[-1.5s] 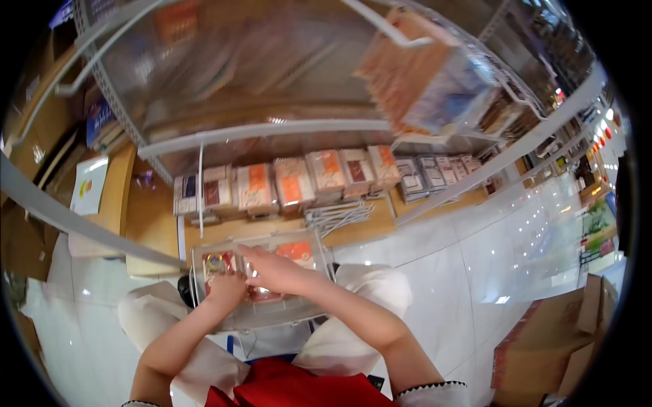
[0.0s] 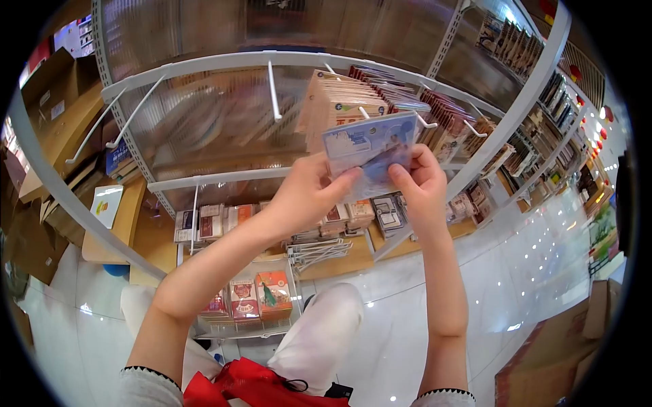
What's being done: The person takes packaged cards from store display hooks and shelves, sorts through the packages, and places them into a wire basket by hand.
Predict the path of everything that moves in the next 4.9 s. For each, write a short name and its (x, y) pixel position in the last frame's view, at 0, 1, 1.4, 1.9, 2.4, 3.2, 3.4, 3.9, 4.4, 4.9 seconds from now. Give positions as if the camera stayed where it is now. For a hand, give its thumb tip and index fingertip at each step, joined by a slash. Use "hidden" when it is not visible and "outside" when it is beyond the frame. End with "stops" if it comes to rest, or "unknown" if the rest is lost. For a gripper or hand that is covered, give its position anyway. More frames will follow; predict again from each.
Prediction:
blue card packet: (372, 155) (125, 177) (128, 162) (113, 126) (113, 126) hidden hidden hidden hidden hidden
green and blue card packet: hidden (84, 239) (93, 240) (102, 175) (127, 174) (150, 119) stops
bunch of orange and cream card packets: (348, 106) (348, 106) (348, 106) (348, 106) (348, 106) (348, 106) (348, 106) (357, 145) (366, 162) (350, 198)
left hand: (357, 176)/(357, 169) (79, 247)/(47, 219) (85, 246)/(69, 212) (95, 179)/(83, 141) (112, 154)/(116, 137) (183, 201)/(181, 191) (266, 199)/(271, 179) (346, 167)/(320, 119) (365, 167)/(351, 143) (316, 202)/(313, 179)
right hand: (390, 169)/(395, 153) (128, 175)/(111, 143) (137, 159)/(126, 128) (106, 163)/(102, 122) (135, 163)/(122, 135) (236, 122)/(215, 86) (366, 83)/(362, 68) (376, 110)/(366, 100) (377, 131)/(373, 111) (365, 189)/(368, 154)

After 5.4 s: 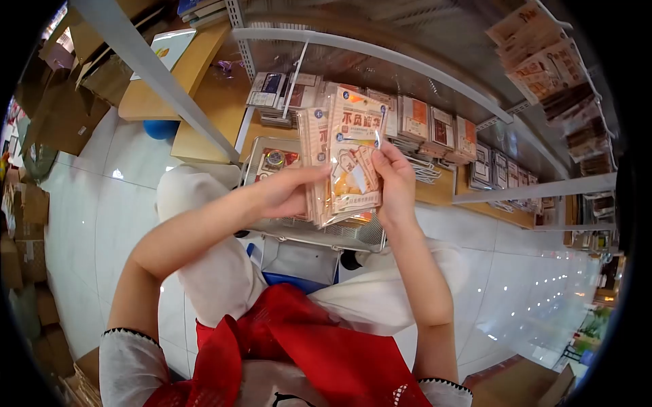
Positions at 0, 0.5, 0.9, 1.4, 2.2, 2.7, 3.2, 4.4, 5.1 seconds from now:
bunch of orange and cream card packets: (341, 156) (309, 147) (295, 140) (270, 110) (272, 113) (264, 114) (268, 117) (260, 120) (261, 119)
orange and cream card packet: (357, 151) (340, 133) (341, 124) (393, 132) (332, 185) (314, 190) stops
orange and cream card packet: hidden hidden hidden (272, 103) (275, 106) (264, 107) stops
left hand: (323, 159)/(347, 161) (309, 136)/(312, 134) (284, 136)/(288, 132) (241, 99)/(254, 95) (242, 101)/(256, 95) (228, 103)/(244, 97) (231, 104)/(246, 98) (228, 104)/(243, 98) (228, 100)/(244, 97)
right hand: (373, 153)/(367, 142) (364, 137)/(360, 131) (359, 129)/(355, 129) (389, 135)/(384, 133) (340, 192)/(344, 170) (327, 197)/(326, 175) (324, 200)/(322, 176) (326, 196)/(327, 182) (313, 199)/(311, 183)

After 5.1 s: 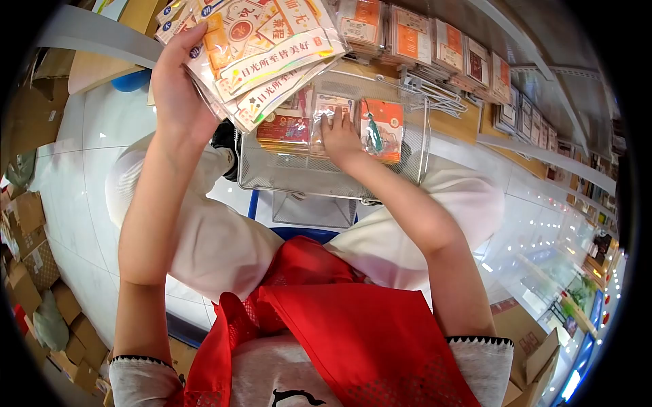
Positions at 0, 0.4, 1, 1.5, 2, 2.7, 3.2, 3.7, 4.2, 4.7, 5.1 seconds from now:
bunch of orange and cream card packets: (260, 46) (297, 52) (336, 128) (345, 91) (359, 137) (298, 49) (278, 50) (293, 50) (334, 95) (366, 110) (371, 98)
orange and cream card packet: (270, 36) (299, 43) (387, 142) (430, 89) (373, 110) (329, 129) (330, 130) (336, 133) hidden hidden hidden
orange and cream card packet: hidden hidden hidden hidden hidden (300, 44) (279, 45) (294, 46) (335, 92) (368, 109) (393, 95)
left hand: (199, 27)/(228, 16) (251, 36)/(270, 34) (350, 111)/(346, 106) (322, 48)/(352, 58) (365, 102)/(360, 107) (235, 9)/(263, 6) (209, 13)/(239, 6) (235, 14)/(263, 15) (318, 55)/(329, 67) (361, 76)/(363, 90) (360, 70)/(364, 81)
right hand: (330, 135)/(326, 115) (315, 135)/(317, 107) (425, 110)/(425, 96) (417, 117)/(411, 103) (405, 134)/(410, 89) (349, 125)/(348, 95) (335, 131)/(337, 109) (328, 129)/(325, 110) (387, 79)/(370, 75) (390, 117)/(404, 97) (427, 98)/(427, 91)

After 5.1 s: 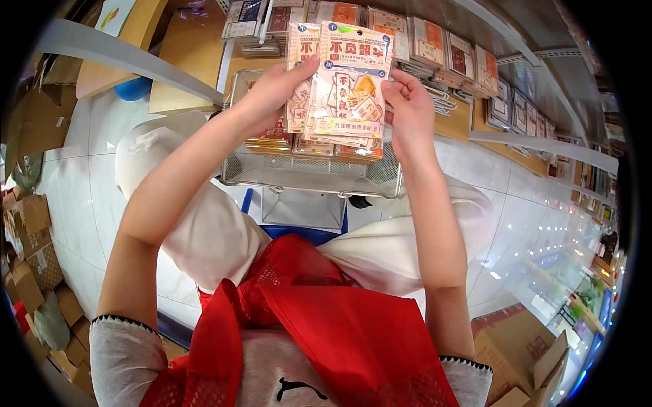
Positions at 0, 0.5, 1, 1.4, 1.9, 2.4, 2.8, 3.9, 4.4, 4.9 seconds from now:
bunch of orange and cream card packets: (331, 86) (319, 87) (302, 53) (267, 29) (245, 30) (253, 34) (261, 35) (298, 86) (292, 68) (309, 86)
orange and cream card packet: (351, 81) (362, 76) (415, 65) (324, 121) (312, 121) (312, 125) (313, 125) hidden (298, 137) (298, 137)
orange and cream card packet: hidden hidden hidden (272, 23) (249, 24) (257, 28) (267, 31) (349, 104) (387, 39) (340, 29)
orange and cream card packet: hidden hidden hidden hidden hidden hidden hidden hidden (293, 66) (307, 89)
left hand: (314, 60)/(326, 72) (314, 66)/(320, 76) (269, 31)/(280, 36) (210, 13)/(236, 8) (188, 19)/(214, 11) (195, 20)/(222, 13) (207, 20)/(234, 16) (308, 81)/(315, 86) (277, 48)/(297, 56) (302, 76)/(309, 77)
right hand: (386, 81)/(387, 75) (392, 82)/(390, 79) (429, 80)/(427, 68) (343, 127)/(335, 103) (322, 132)/(320, 113) (305, 155)/(304, 119) (303, 156)/(303, 119) (393, 69)/(390, 71) (424, 56)/(418, 54) (378, 56)/(371, 52)

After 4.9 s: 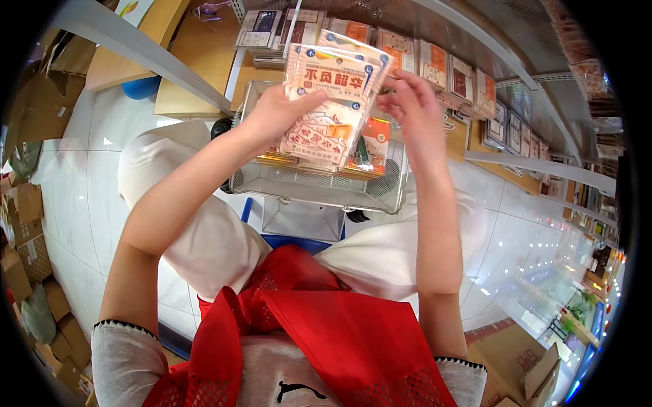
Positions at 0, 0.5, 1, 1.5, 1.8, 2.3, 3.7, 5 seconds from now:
bunch of orange and cream card packets: (328, 105) (333, 92) (310, 75) (353, 86) (447, 127) (361, 178) (422, 174) (352, 141)
orange and cream card packet: (362, 53) (361, 42) (326, 14) (321, 42) (332, 85) (297, 117) (321, 142) (304, 123)
orange and cream card packet: (326, 107) (331, 96) (448, 105) (390, 134) (445, 123) (365, 187) hidden hidden
left hand: (324, 95)/(328, 95) (303, 69)/(319, 78) (289, 56)/(298, 53) (304, 71)/(306, 48) (308, 91)/(300, 48) (306, 87)/(307, 74) (332, 169)/(339, 131) (342, 167)/(357, 112)
right hand: (395, 83)/(387, 77) (356, 101)/(360, 99) (447, 81)/(434, 82) (388, 83)/(383, 77) (448, 77)/(435, 89) (348, 124)/(352, 131) (424, 111)/(401, 118) (369, 84)/(349, 93)

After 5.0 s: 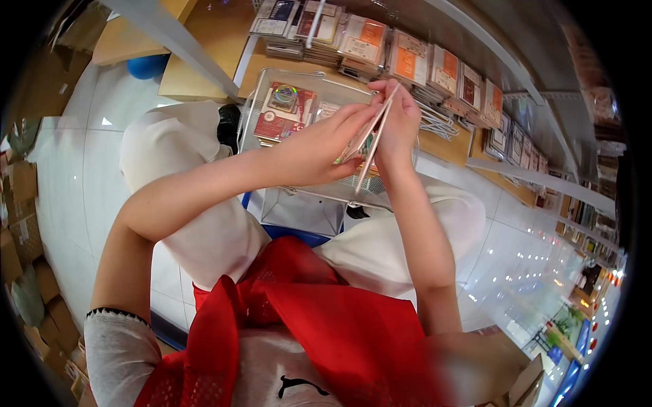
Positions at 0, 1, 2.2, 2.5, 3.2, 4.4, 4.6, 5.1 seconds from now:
bunch of orange and cream card packets: (371, 137) (364, 90) (234, 26) (208, 32) (226, 42) (398, 85) (370, 74) (340, 134)
orange and cream card packet: hidden (410, 85) (328, 129) (329, 132) (329, 131) (346, 143) (346, 143) hidden
left hand: (359, 162)/(381, 109) (359, 83)/(359, 85) outside (144, 5)/outside (164, 4)/outside (344, 83)/(345, 89) (333, 69)/(334, 68) (314, 116)/(320, 82)
right hand: (392, 83)/(371, 89) (422, 86)/(405, 79) (340, 150)/(346, 121) (324, 148)/(324, 116) (318, 152)/(322, 119) (435, 111)/(433, 97) (431, 110)/(450, 96) (353, 137)/(368, 117)

